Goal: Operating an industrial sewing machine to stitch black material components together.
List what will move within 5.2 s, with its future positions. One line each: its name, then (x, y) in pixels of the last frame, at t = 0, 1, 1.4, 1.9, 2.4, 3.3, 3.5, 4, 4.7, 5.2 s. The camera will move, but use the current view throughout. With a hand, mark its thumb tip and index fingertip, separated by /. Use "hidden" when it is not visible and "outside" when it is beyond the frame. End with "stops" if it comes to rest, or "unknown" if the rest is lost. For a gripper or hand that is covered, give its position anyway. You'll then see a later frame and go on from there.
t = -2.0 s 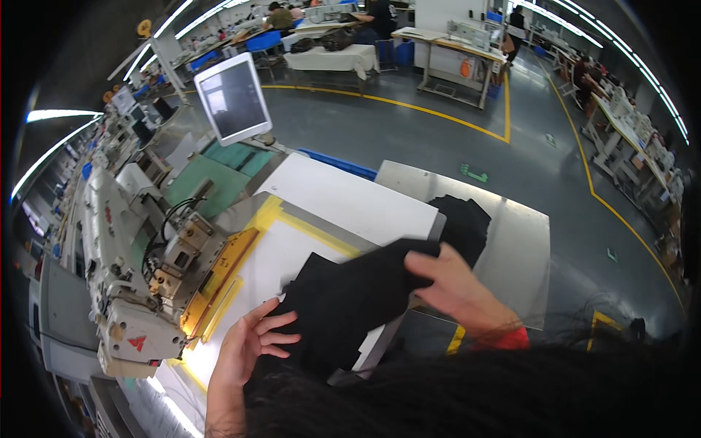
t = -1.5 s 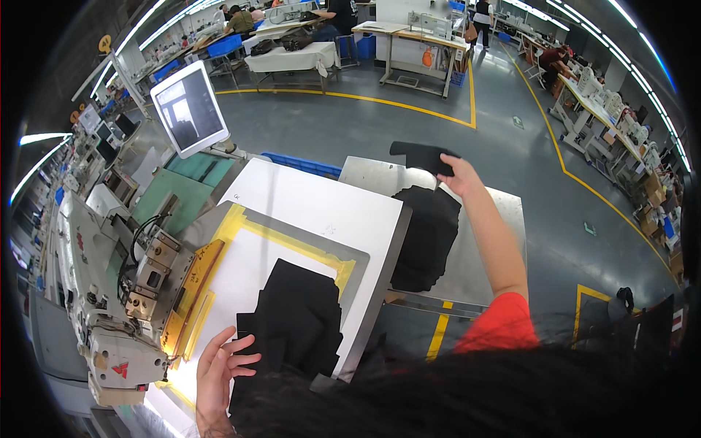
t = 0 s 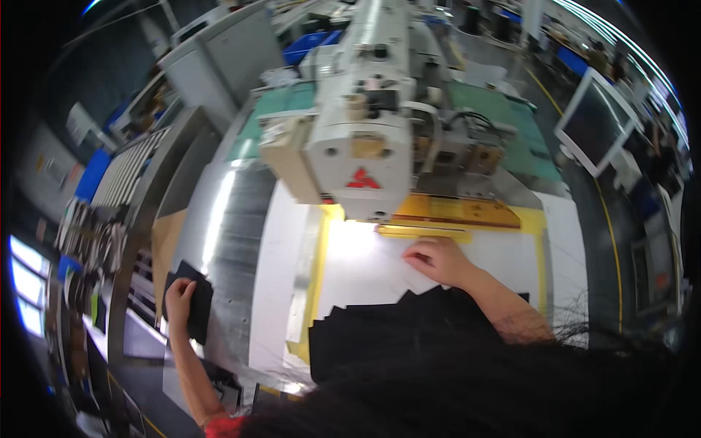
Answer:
metal side table: hidden (552, 418) (547, 429) (569, 425) (569, 425) (569, 425) (569, 425) (569, 425) hidden hidden
small black fabric piece: (192, 301) (263, 221) (277, 221) (293, 245) (206, 239) hidden hidden (308, 252) (320, 283) (329, 269)
left hand: (194, 279)/(192, 282) (303, 177)/(297, 180) (287, 186)/(281, 189) (257, 221)/(248, 226) (162, 239)/(166, 247) unknown
right hand: (407, 259)/(407, 256) (490, 425)/(487, 412) (479, 425)/(474, 407) (470, 411)/(456, 402) (516, 377)/(517, 377) (534, 334)/(539, 325) (527, 346)/(534, 339) (535, 391)/(543, 385) (450, 288)/(436, 281) (374, 257)/(355, 250)

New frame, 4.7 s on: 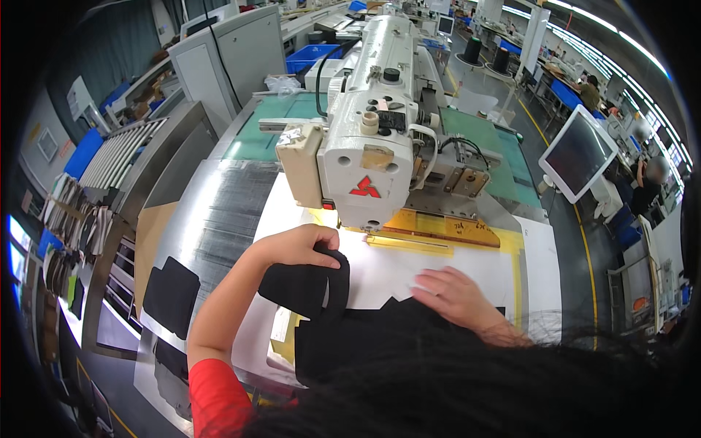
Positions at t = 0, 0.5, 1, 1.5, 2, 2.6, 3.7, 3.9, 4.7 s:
small black fabric piece: (305, 285) (314, 272) (318, 270) (352, 257) (408, 254) (410, 246) stops
left hand: (335, 267)/(332, 255) (334, 226)/(332, 224) (333, 222)/(335, 211) (323, 219)/(320, 211) (394, 287)/(403, 254) (397, 287)/(401, 248) (394, 281)/(401, 248) (392, 283)/(397, 251) (393, 283)/(391, 253)
right hand: (430, 298)/(418, 291) (359, 265)/(341, 256) (356, 262)/(347, 251) (393, 260)/(388, 247) (440, 272)/(436, 255) (416, 284)/(427, 249) (412, 291)/(427, 254) (413, 292)/(428, 255) (418, 288)/(435, 255)

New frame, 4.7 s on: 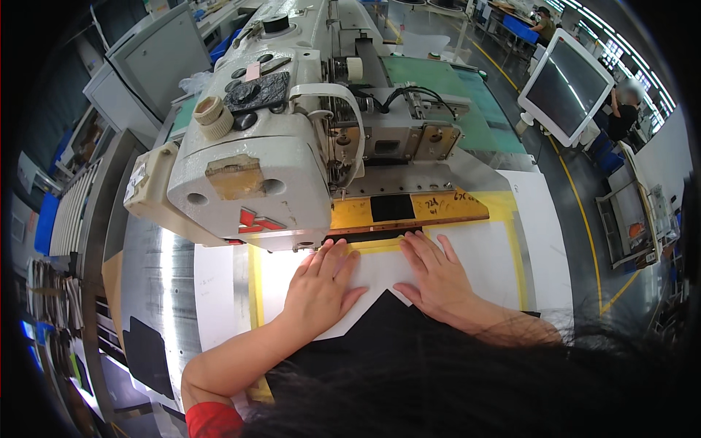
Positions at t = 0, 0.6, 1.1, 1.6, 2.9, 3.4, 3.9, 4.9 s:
large black fabric panel: (383, 326) (383, 326) (383, 326) (383, 326) (394, 314) (384, 301) (383, 303) (374, 299)
left hand: (363, 288)/(352, 252) (359, 287)/(347, 251) (359, 287)/(347, 250) (364, 289)/(351, 253) (346, 295)/(338, 272) (349, 291)/(339, 259) (352, 293)/(341, 253) (351, 294)/(348, 252)
right hand: (395, 285)/(407, 241) (398, 284)/(406, 242) (395, 284)/(404, 241) (403, 281)/(409, 245) (381, 273)/(379, 262) (347, 241)/(361, 239) (347, 241)/(367, 240) (372, 288)/(372, 248)

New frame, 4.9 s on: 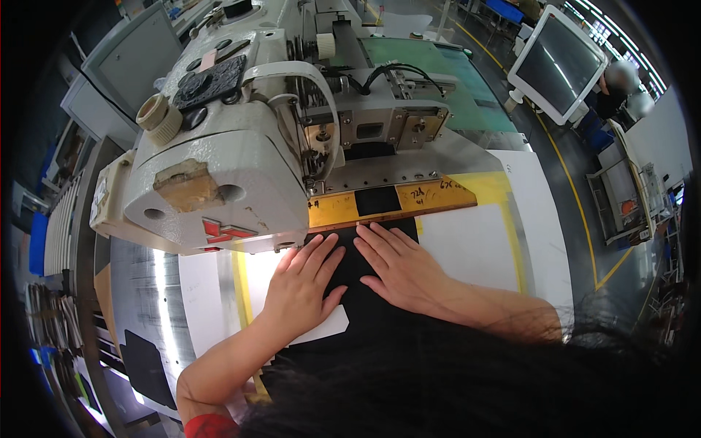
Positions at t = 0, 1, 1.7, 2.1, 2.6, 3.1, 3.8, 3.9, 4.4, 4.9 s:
large black fabric panel: (367, 293) (363, 294) (365, 292) (364, 293) (364, 291) (365, 291) (367, 293) (369, 292) (377, 292) (386, 291)
left hand: (343, 289)/(336, 246) (350, 291)/(338, 244) (354, 296)/(335, 249) (353, 296)/(334, 249) (351, 295)/(333, 248) (350, 295)/(331, 248) (349, 288)/(330, 248) (349, 287)/(330, 247) (349, 286)/(331, 249) (401, 278)/(397, 241)
right hand: (364, 281)/(361, 239) (365, 277)/(356, 236) (385, 274)/(378, 235) (385, 274)/(378, 234) (383, 272)/(378, 235) (381, 274)/(376, 235) (379, 273)/(375, 237) (379, 272)/(376, 237) (395, 275)/(389, 241) (402, 267)/(397, 232)

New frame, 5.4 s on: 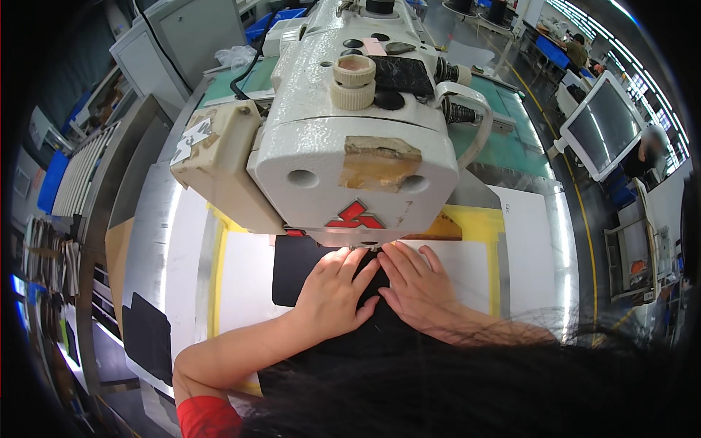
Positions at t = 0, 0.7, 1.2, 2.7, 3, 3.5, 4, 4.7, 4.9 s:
large black fabric panel: (348, 307) (349, 308) (353, 307) (307, 308) (314, 303) (477, 274) (593, 369) (491, 415) hidden
left hand: (372, 298)/(375, 258) (374, 297)/(375, 259) (373, 297)/(374, 258) (367, 393)/(385, 386) (277, 396)/(293, 380) (292, 326)/(292, 319) (284, 309)/(288, 304) (289, 316)/(290, 312) (296, 322)/(296, 317)
right hand: (382, 291)/(385, 254) (384, 293)/(386, 257) (382, 292)/(384, 256) (366, 337)/(339, 303) (355, 312)/(338, 287) (561, 264)/(563, 253) (599, 368)/(604, 358) (548, 363)/(557, 352) (470, 340)/(485, 302)

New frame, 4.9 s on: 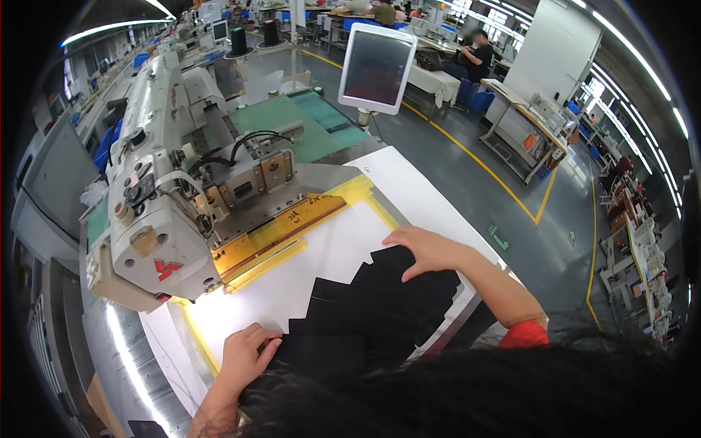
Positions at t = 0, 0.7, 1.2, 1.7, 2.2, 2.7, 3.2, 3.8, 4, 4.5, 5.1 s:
small black fabric piece: (146, 429) (146, 429) (146, 429) outside (200, 364) (204, 352) (261, 277) (269, 266) (265, 264) stops
left hand: (279, 341)/(276, 338) (285, 329)/(283, 326) (197, 376)/(189, 370) (154, 425)/(153, 431) (185, 336)/(179, 337) (202, 314)/(194, 312) (254, 325)/(247, 313) (284, 307)/(262, 275) (287, 309)/(262, 275) (286, 308)/(259, 273) (286, 310)/(266, 276)
right hand: (403, 268)/(391, 237) (489, 293)/(481, 274) (314, 333)/(283, 315) (265, 307)/(260, 306) (267, 313)/(260, 311) (239, 330)/(225, 330) (298, 254)/(287, 245) (299, 290)/(283, 256) (295, 289)/(282, 252) (299, 298)/(286, 258) (301, 297)/(289, 259)

